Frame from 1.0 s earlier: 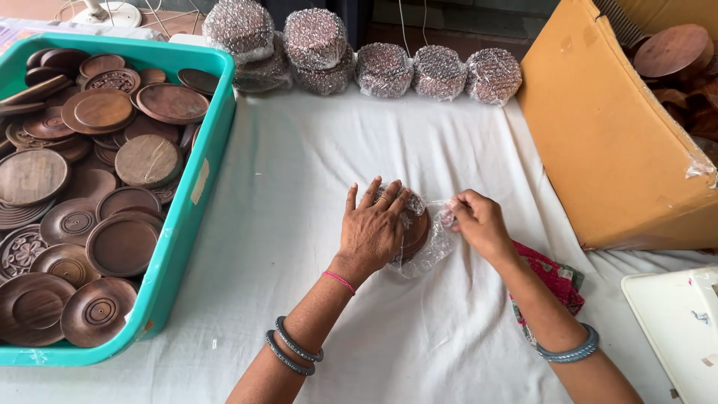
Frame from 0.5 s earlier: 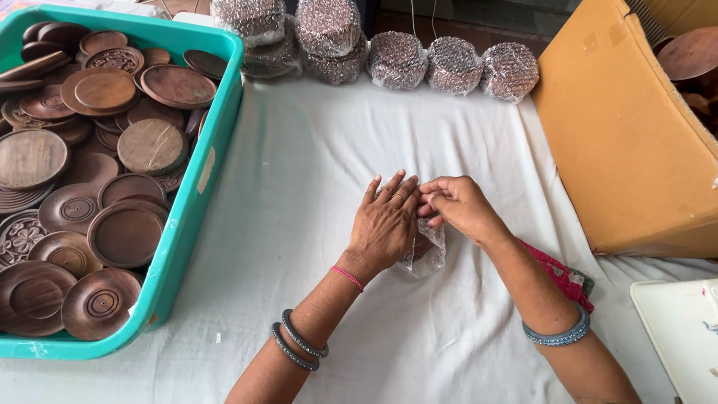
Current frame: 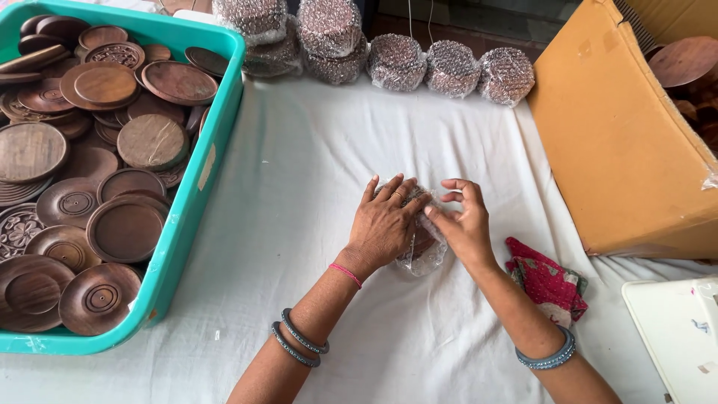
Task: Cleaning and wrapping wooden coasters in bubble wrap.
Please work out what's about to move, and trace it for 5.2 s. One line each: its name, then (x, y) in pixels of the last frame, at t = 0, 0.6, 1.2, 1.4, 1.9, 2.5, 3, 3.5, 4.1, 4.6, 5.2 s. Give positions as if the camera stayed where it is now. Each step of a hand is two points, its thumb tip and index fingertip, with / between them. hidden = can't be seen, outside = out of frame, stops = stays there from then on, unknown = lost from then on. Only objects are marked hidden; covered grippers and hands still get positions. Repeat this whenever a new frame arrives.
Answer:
left hand: (422, 224)/(424, 194) (413, 219)/(427, 190) (410, 215)/(424, 195) (411, 213)/(424, 194) (426, 248)/(424, 196) (418, 262)/(430, 199) (416, 259)/(428, 200) (418, 261)/(429, 200) (424, 267)/(429, 202) (420, 254)/(429, 203) (418, 264)/(421, 210)
right hand: (432, 208)/(443, 187) (428, 215)/(427, 201) (404, 293)/(422, 266) (411, 260)/(418, 256) (415, 252)/(422, 222) (431, 279)/(442, 228) (426, 240)/(419, 233) (425, 244)/(412, 223) (428, 245)/(432, 195) (431, 242)/(439, 199) outside

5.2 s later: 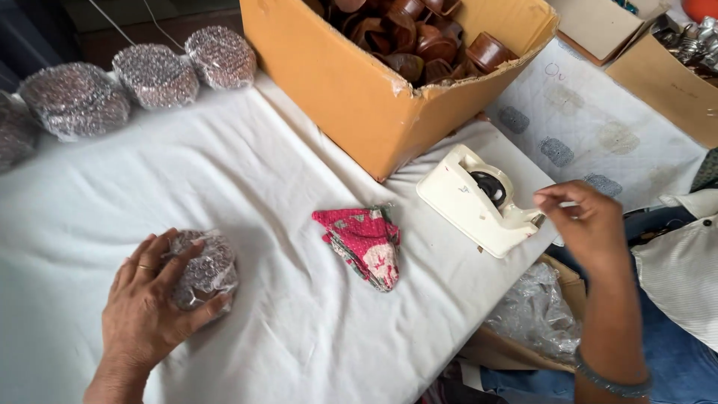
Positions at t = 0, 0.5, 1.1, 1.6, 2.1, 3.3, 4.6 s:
wooden coasters in bubble wrap: (200, 270) (200, 275) (199, 273) (201, 276) (197, 274) (184, 274) (174, 282)
piece of clear tape: hidden hidden (560, 240) (552, 236) hidden (165, 245) hidden
left hand: (231, 305)/(200, 250) (229, 308)/(199, 253) (230, 306)/(199, 253) (231, 306)/(201, 252) (229, 296)/(197, 244) (230, 296)/(136, 242) (168, 302)/(134, 280)
right hand: (537, 204)/(534, 196) (533, 211)/(527, 211) (565, 227)/(561, 231) (562, 235)/(557, 234) unknown

